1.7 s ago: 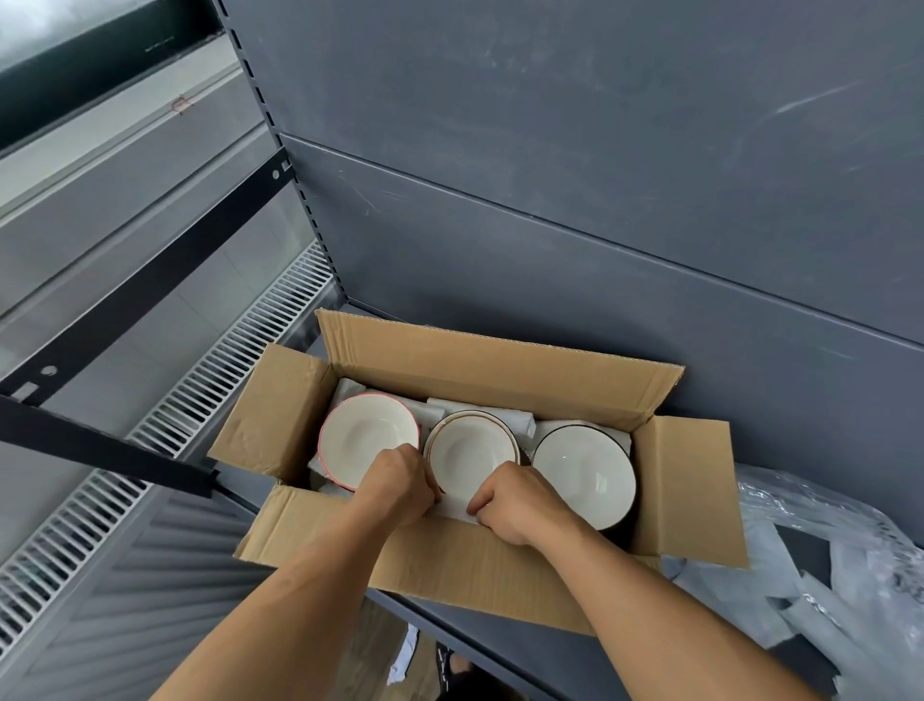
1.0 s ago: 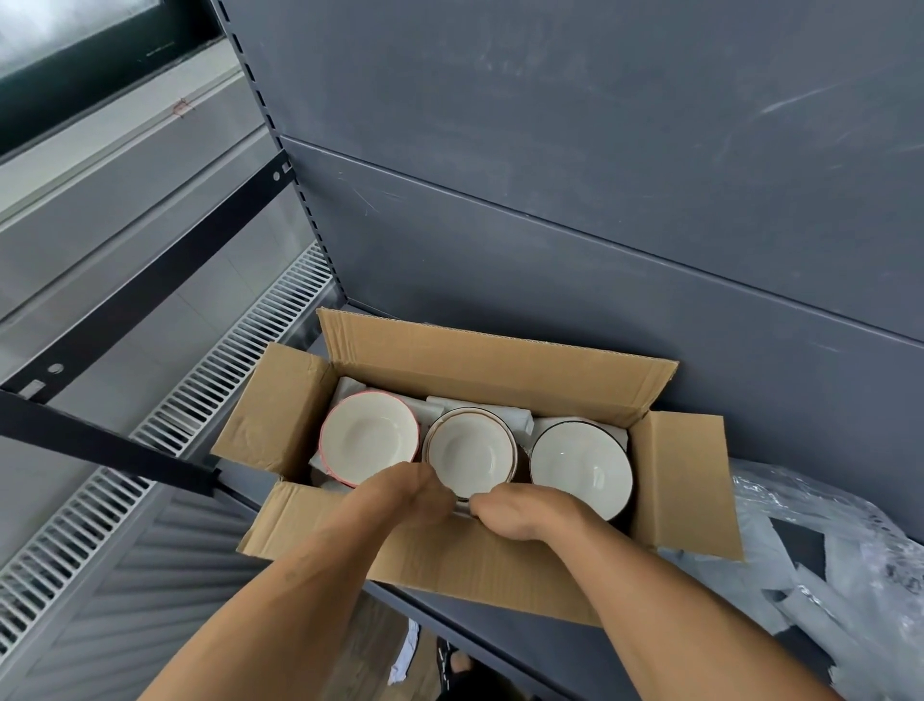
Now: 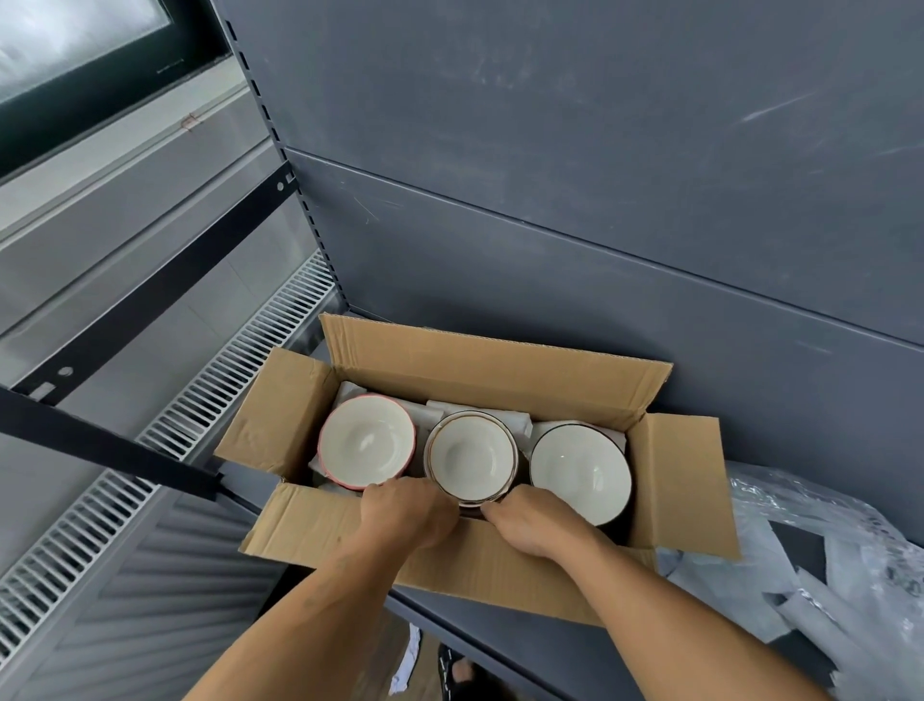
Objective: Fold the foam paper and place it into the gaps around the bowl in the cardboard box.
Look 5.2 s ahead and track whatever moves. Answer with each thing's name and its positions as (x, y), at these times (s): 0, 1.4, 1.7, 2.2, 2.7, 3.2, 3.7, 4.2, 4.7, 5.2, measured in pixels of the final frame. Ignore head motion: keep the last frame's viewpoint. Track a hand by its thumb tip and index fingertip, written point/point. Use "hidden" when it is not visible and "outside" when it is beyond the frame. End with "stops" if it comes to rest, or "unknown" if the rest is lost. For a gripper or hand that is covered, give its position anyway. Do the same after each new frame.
white foam paper sheet: (471, 513) (436, 500) stops
white foam paper sheet: hidden (767, 656) (744, 647) (833, 648) (896, 653) outside (919, 666) (828, 623) (618, 538) (590, 533)
left hand: (443, 488)/(432, 505) (726, 633)/(717, 611) (729, 669)/(721, 593) (760, 602)/(741, 539) (780, 618)/(751, 522) (815, 613)/(791, 593) (757, 596)/(776, 593) (665, 553)/(667, 546) (525, 507)/(543, 509) (512, 504)/(533, 512)
right hand: (490, 497)/(499, 523) (803, 669)/(796, 627) (744, 691)/(756, 651) (863, 669)/(847, 646) outside outside outside/(921, 641) (805, 592)/(806, 569) (648, 517)/(630, 506) (650, 522)/(611, 511)

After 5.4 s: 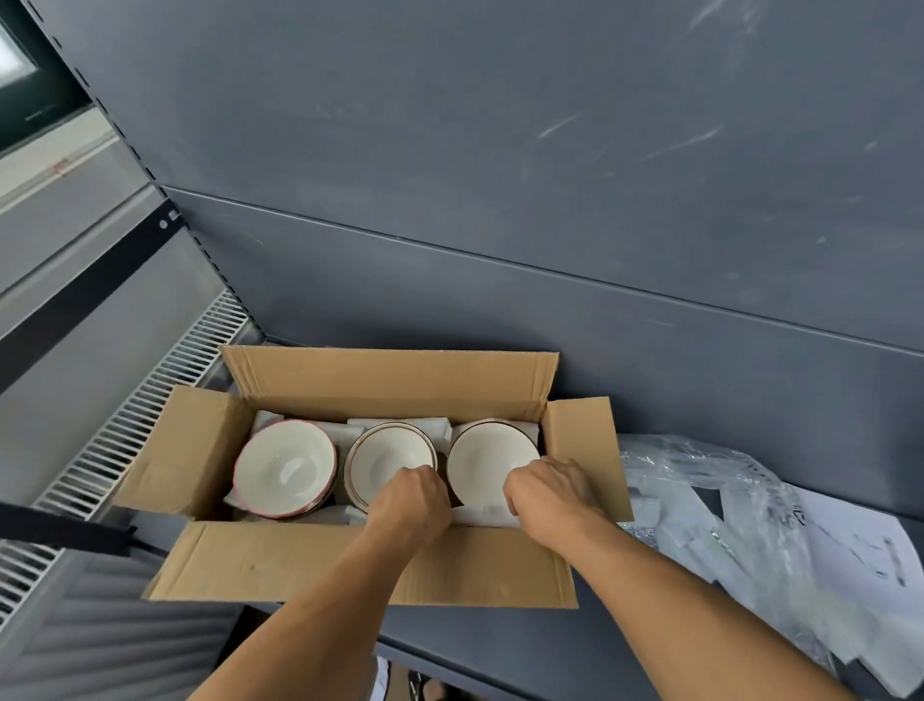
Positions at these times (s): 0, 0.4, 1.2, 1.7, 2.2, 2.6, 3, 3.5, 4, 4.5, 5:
small white foam paper sheet: (644, 520) (644, 520) (644, 520) (644, 520) (644, 520) (644, 520) (644, 520) (644, 520) (644, 520) (635, 524) (703, 576)
left hand: (423, 503)/(440, 513) (451, 499)/(454, 499) (440, 504)/(439, 506) (465, 513)/(458, 531) (465, 509)/(460, 525) (467, 510)/(457, 538) (499, 510)/(507, 517) (643, 580)/(647, 590) (652, 597)/(641, 558) (620, 557)/(600, 511) (665, 572)/(650, 538)
right hand: (547, 498)/(521, 494) (539, 498)/(505, 492) (528, 512)/(523, 524) (503, 512)/(500, 526) (493, 513)/(500, 532) (496, 511)/(504, 533) (583, 476)/(601, 505) (753, 573)/(741, 581) (707, 561)/(688, 538) (662, 537)/(637, 521) (729, 573)/(711, 555)

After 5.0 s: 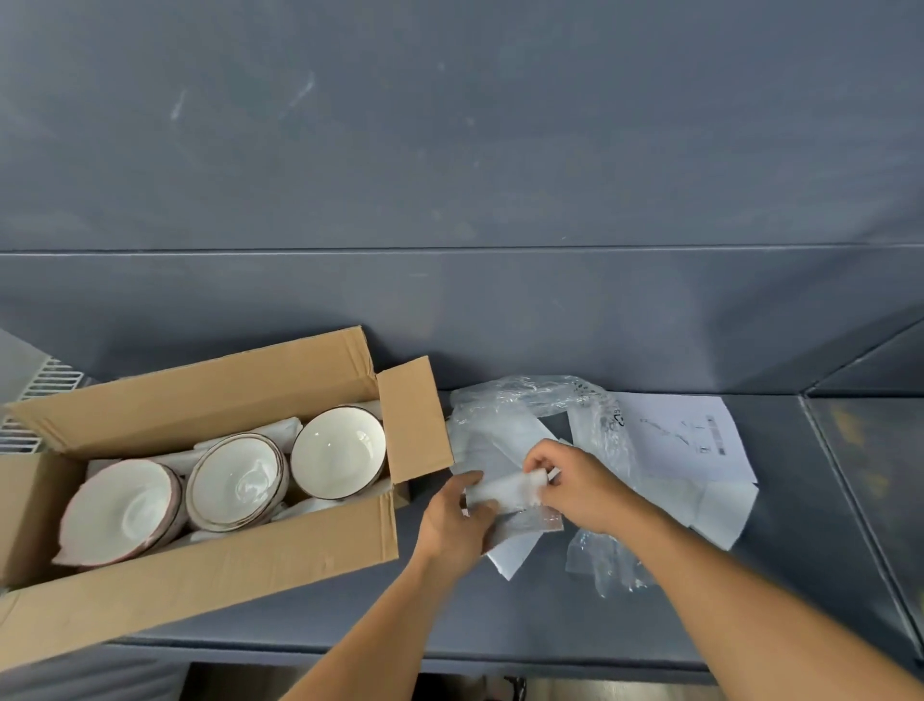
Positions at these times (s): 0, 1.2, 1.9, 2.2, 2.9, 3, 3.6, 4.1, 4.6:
small white foam paper sheet: (513, 497) (452, 505) (442, 514) (426, 510) (344, 474) (345, 463) (352, 436) (361, 431) (367, 433)
left hand: (490, 503)/(482, 476) (428, 509)/(420, 480) (412, 527)/(423, 512) (397, 516)/(404, 499) (329, 464)/(339, 442) (330, 461)/(339, 446) (359, 430)/(368, 416) (377, 424)/(375, 415) (380, 418)/(382, 413)
right hand: (546, 487)/(525, 476) (475, 485)/(465, 468) (470, 502)/(461, 494) (445, 505)/(441, 486) (363, 488)/(364, 470) (364, 483)/(364, 465) (358, 461)/(362, 453) (375, 512)/(358, 507) (355, 480)/(369, 459)

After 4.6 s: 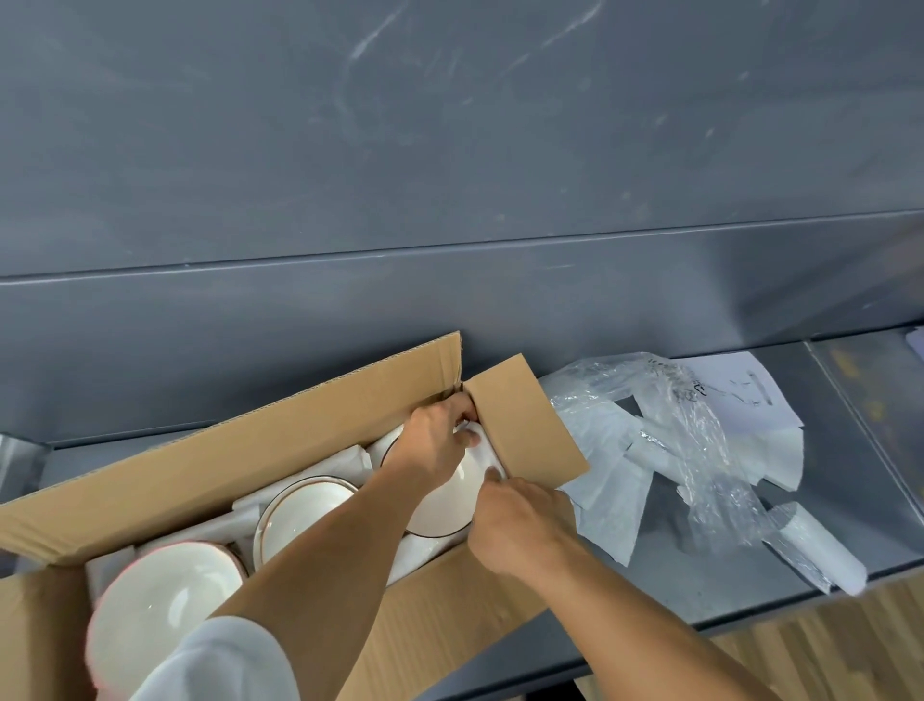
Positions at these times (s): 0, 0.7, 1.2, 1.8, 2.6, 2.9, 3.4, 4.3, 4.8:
left hand: (471, 429)/(472, 423) (462, 419)/(469, 423) (466, 425)/(472, 422) (466, 422)/(459, 419) (466, 429)/(463, 441) (448, 432)/(457, 428) (430, 496)/(434, 503) (637, 531)/(620, 514) (628, 542)/(604, 514)
right hand: (493, 509)/(488, 480) (496, 513)/(486, 504) (500, 515)/(486, 519) (500, 502)/(496, 520) (515, 505)/(511, 524) (518, 505)/(512, 521) (511, 488)/(542, 508) (747, 502)/(737, 521) (728, 505)/(713, 487)

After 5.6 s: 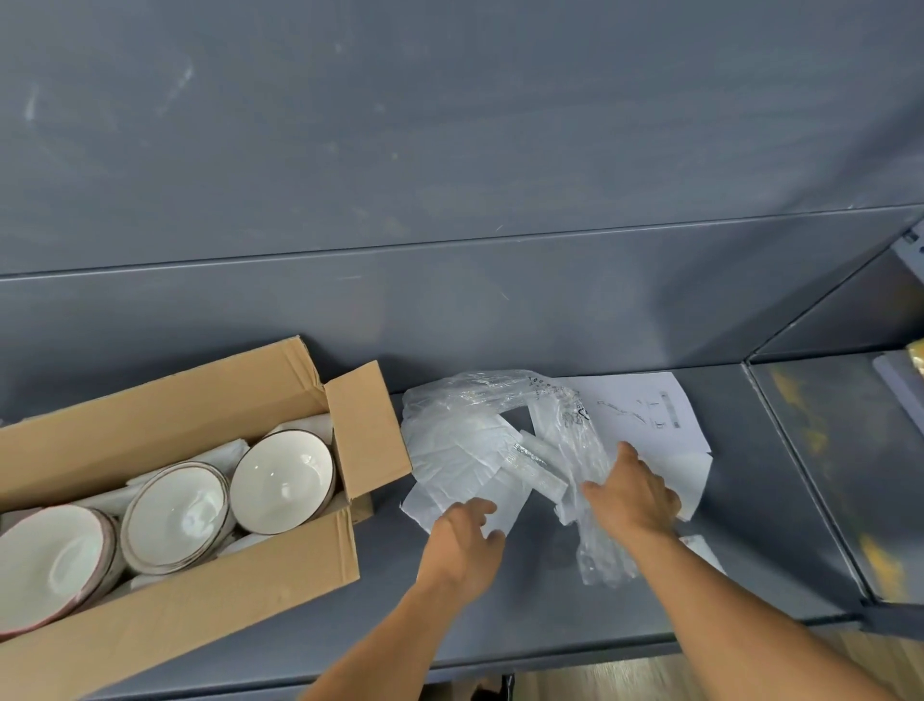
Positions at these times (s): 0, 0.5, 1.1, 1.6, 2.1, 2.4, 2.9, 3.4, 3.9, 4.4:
clear plastic bag: (569, 431) (533, 444) (487, 489) (428, 511) (390, 509) (345, 468) (333, 482) (330, 472) (309, 511) (260, 499)
left hand: (491, 522)/(493, 497) (540, 428)/(526, 445) (494, 521)/(515, 525) (454, 444)/(438, 404) (407, 564)/(414, 532) (327, 480)/(342, 475) (303, 431)/(305, 449) (258, 433)/(300, 453) (288, 520)/(264, 520) (216, 511)/(213, 522)
right hand: (594, 479)/(618, 458) (551, 494)/(525, 474) (513, 473)/(493, 369) (441, 422)/(419, 432) (380, 383)/(375, 385) (404, 397)/(400, 357) (291, 482)/(334, 487) (311, 507)/(312, 507) (304, 509)/(309, 493) (251, 499)/(264, 459)

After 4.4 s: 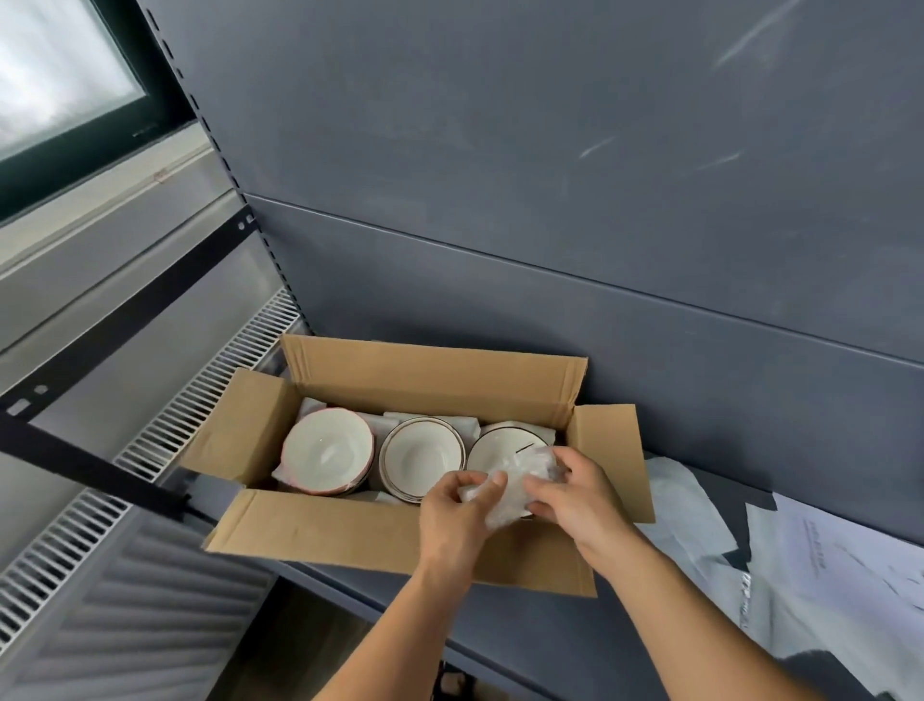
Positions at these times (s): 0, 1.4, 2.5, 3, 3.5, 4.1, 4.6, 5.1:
clear plastic bag: (515, 481) (461, 433) (466, 439) stops
left hand: (504, 477)/(490, 483) (467, 460)/(456, 432) (457, 480)/(440, 420) (464, 487)/(445, 435) (574, 530)/(572, 539) (698, 656)/(684, 615) outside/(713, 695) (751, 689)/(740, 647)
right hand: (521, 479)/(532, 450) (472, 421)/(463, 419) (473, 436)/(470, 449) (558, 425)/(543, 416) (655, 476)/(641, 469) (769, 639)/(760, 633) outside/(836, 674) outside/(841, 675)

